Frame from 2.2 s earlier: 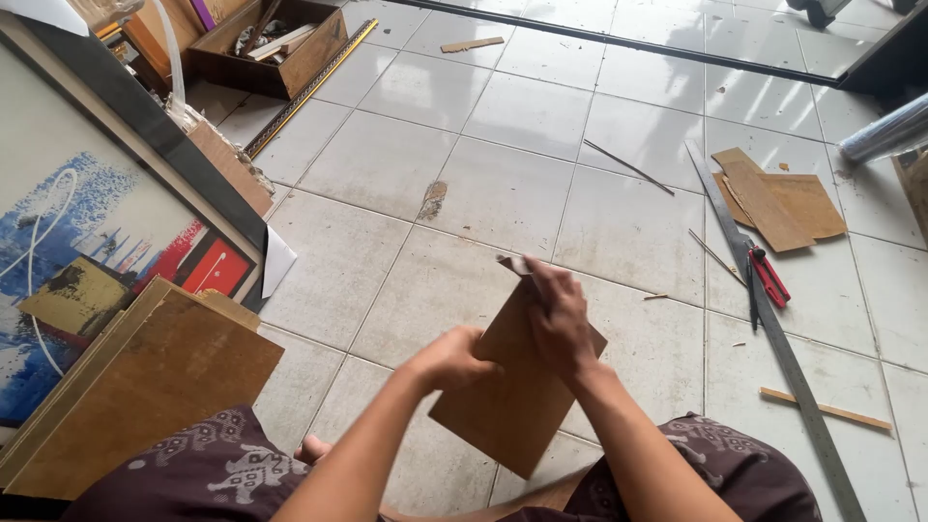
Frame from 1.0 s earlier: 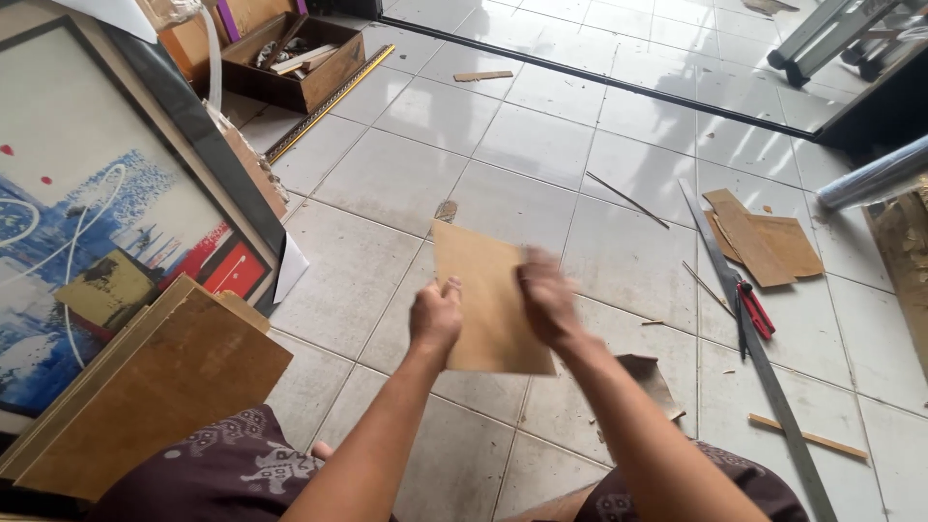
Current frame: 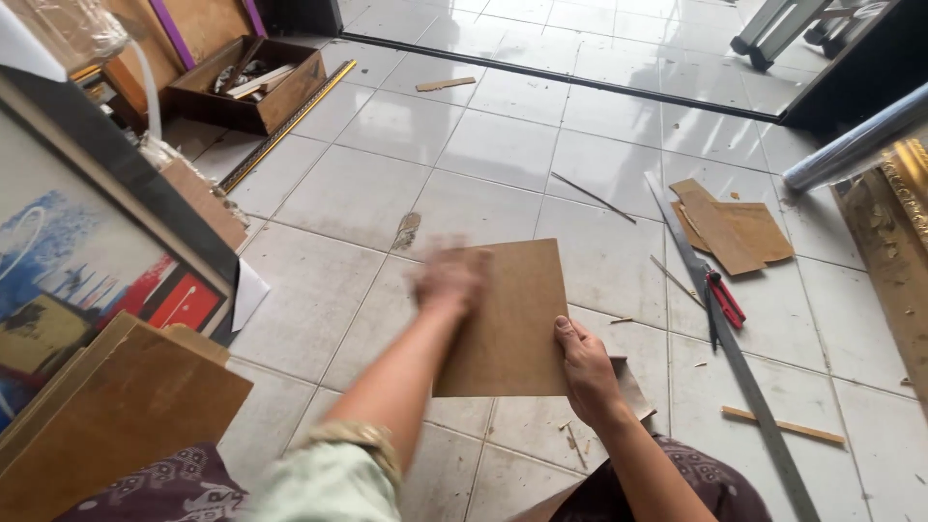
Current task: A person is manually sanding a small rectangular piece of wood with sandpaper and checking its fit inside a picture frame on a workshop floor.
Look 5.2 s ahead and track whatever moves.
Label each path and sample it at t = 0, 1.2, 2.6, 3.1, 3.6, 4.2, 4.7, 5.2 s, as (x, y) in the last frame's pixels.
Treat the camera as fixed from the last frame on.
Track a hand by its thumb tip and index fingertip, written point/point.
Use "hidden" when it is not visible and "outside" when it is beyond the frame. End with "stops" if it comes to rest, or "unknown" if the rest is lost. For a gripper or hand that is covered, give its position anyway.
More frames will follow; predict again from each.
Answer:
small light plywood panel: (505, 319) (504, 286) (511, 321) (511, 307) (434, 351) (375, 297) (375, 286) (361, 266)
left hand: (485, 258)/(469, 247) (479, 294)/(485, 313) (451, 278)/(426, 261) (396, 357)/(362, 332) (397, 340)/(390, 341) (315, 308)/(328, 318) (318, 298)/(329, 308) (308, 288)/(321, 299)
right hand: (560, 314)/(540, 319) (466, 332)/(474, 290) (573, 309)/(561, 310) (554, 318)/(552, 315) (480, 368)/(471, 357) (544, 332)/(567, 308) (464, 346)/(475, 311) (367, 343)/(368, 307)

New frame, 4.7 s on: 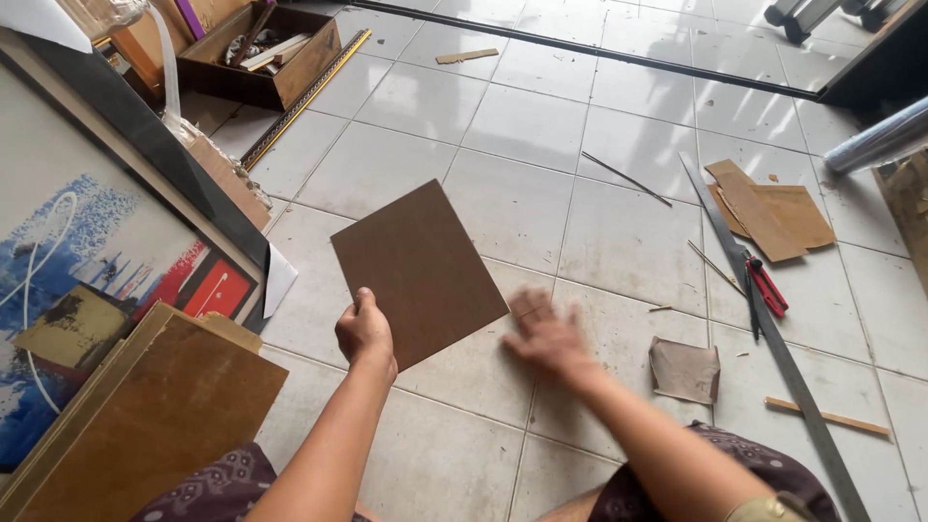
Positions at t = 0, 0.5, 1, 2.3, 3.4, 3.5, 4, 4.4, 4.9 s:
small light plywood panel: (420, 276) (405, 254) (422, 249) (474, 308) (534, 326) (578, 348) (553, 322) (512, 312) (520, 329)
left hand: (365, 287)/(373, 297) (354, 277)/(365, 287) (374, 269)/(386, 280) (416, 315)/(419, 324) (522, 340)/(481, 321) (563, 367)/(521, 338) (532, 344)/(495, 312) (501, 329)/(465, 316) (490, 333)/(471, 328)
right hand: (503, 335)/(512, 300) (409, 332)/(407, 295) (446, 332)/(428, 322) (557, 388)/(545, 344) (643, 319)/(654, 301) (669, 336)/(632, 322) (682, 337)/(636, 327) (678, 342)/(633, 326) (660, 342)/(624, 329)

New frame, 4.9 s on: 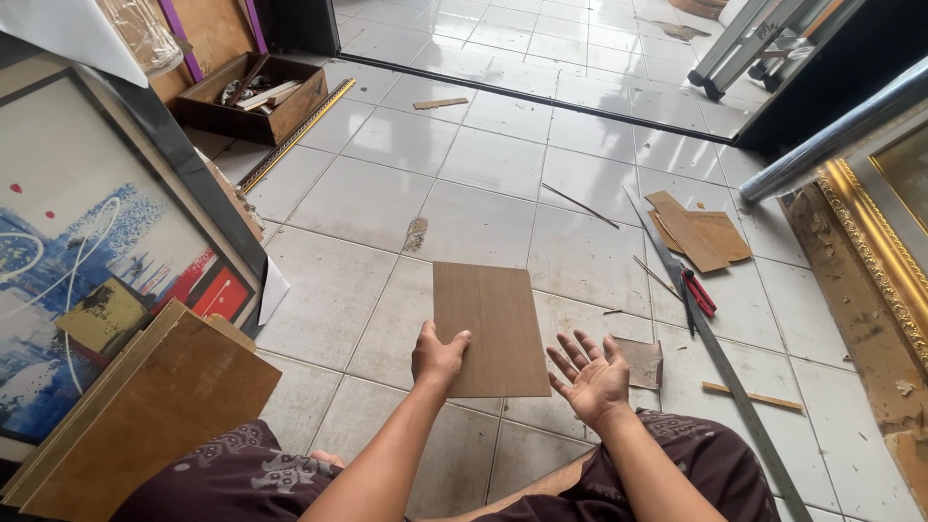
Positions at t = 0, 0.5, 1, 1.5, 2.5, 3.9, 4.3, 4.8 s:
small light plywood panel: (489, 331) (516, 332) (505, 306) (669, 347) (693, 323) (481, 302) stops
small gold picture frame: hidden hidden hidden outside outside (492, 306) (489, 308) (482, 308)
left hand: (462, 334)/(446, 332) (466, 333)/(485, 331) (490, 325)/(481, 317) (644, 360)/(641, 354) (667, 345)/(665, 341) (461, 301)/(434, 296) (463, 302)/(425, 291) (452, 311)/(415, 288)
right hand: (607, 335)/(578, 327) (478, 395)/(471, 344) (580, 339)/(613, 310) outside outside (560, 293)/(543, 311) stops

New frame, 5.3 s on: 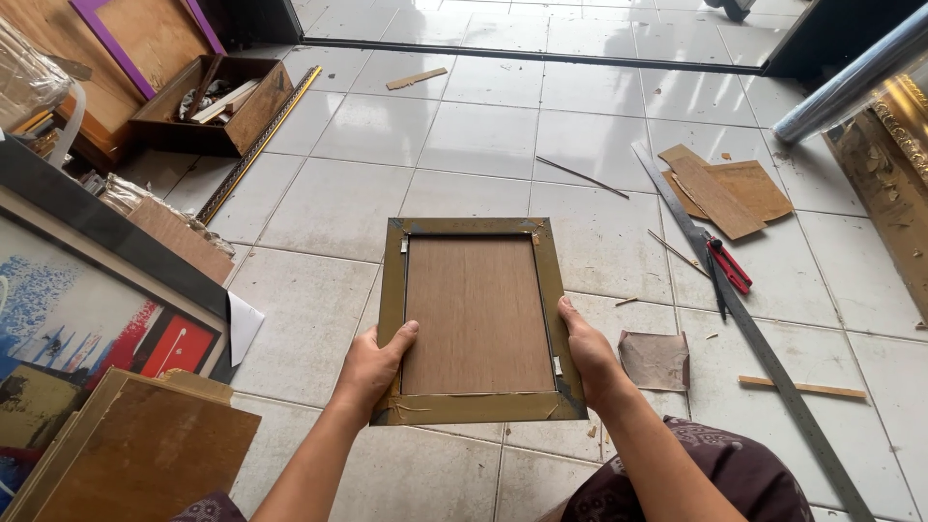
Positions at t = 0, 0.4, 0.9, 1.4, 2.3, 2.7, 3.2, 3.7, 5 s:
small light plywood panel: (474, 315) (472, 311) (419, 307) (342, 242) (316, 209) stops
small gold picture frame: (477, 320) (475, 318) (417, 313) (335, 246) (316, 211) stops
orange-brown wooden panel: (152, 452) (152, 452) (152, 452) (152, 452) (152, 452) (152, 452) (152, 452) (152, 452) (146, 490)
left hand: (426, 329)/(414, 342) (429, 330)/(412, 349) (345, 294)/(296, 274) (264, 274)/(243, 283) (489, 389)/(497, 362) (441, 370)/(443, 352) (513, 433)/(507, 385) (402, 330)/(389, 343) (35, 396)/(58, 390)
right hand: (568, 301)/(557, 308) (545, 312)/(543, 313) (503, 349)/(496, 374) (376, 286)/(370, 300) (406, 360)/(387, 348) (490, 385)/(448, 368) (479, 388)/(415, 374) (422, 407)/(398, 406) (197, 400)/(193, 393)

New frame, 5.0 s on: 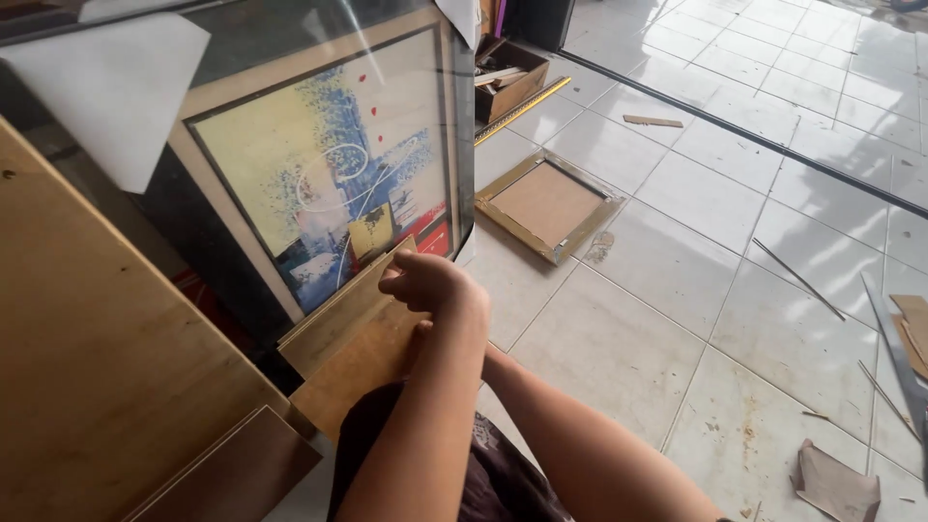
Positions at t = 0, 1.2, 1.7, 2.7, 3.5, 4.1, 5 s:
piece of sandpaper: (835, 487) (835, 487) (745, 412) (684, 407) (680, 393) (672, 342) (684, 405)
orange-brown wooden panel: (362, 362) (678, 399) (622, 367) stops
left hand: (411, 256)/(407, 259) (655, 473)/(668, 426) (640, 424)/(623, 386) (658, 412)/(635, 367) (658, 415)/(632, 364) (666, 409)/(635, 361) (655, 402)/(632, 363)
right hand: (466, 316)/(459, 309) (798, 446)/(813, 435) (760, 419)/(760, 427) (690, 432)/(682, 394) (681, 414)/(677, 379) (671, 356)/(667, 331) (694, 433)/(681, 393)

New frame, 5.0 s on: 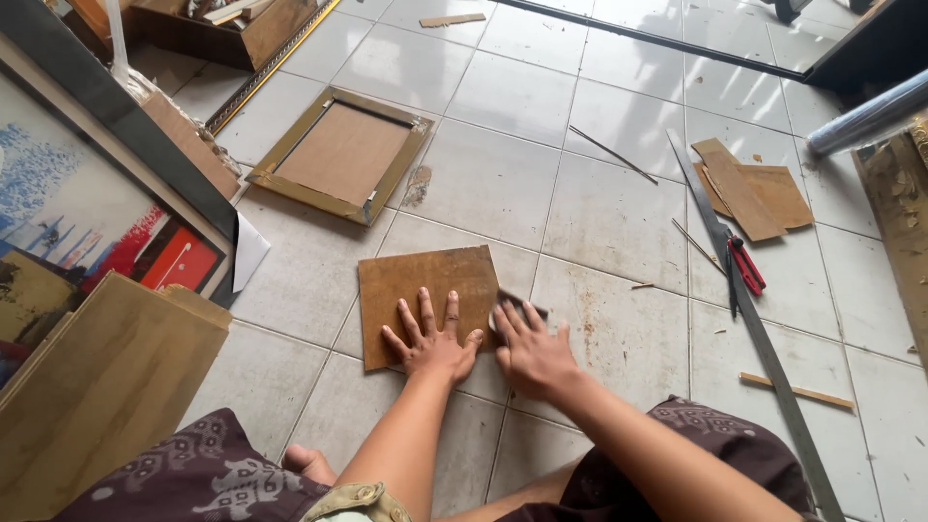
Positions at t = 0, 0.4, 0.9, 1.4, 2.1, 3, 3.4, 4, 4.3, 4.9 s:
piece of sandpaper: (518, 315) (519, 319) (507, 285) (504, 263) (517, 318) (513, 307) (507, 289) (498, 253) (520, 326) (511, 280)
left hand: (475, 331)/(450, 297) (478, 331)/(452, 296) (478, 329)/(451, 296) (483, 333)/(456, 297) (482, 345)/(455, 304) stops
right hand: (508, 351)/(497, 312) (510, 352)/(500, 315) (499, 318)/(489, 285) (489, 291)/(487, 261) (503, 347)/(501, 307) (498, 324)/(493, 289) (496, 326)/(489, 290) (485, 282)/(485, 252) (511, 367)/(503, 330) (497, 313)/(495, 281)

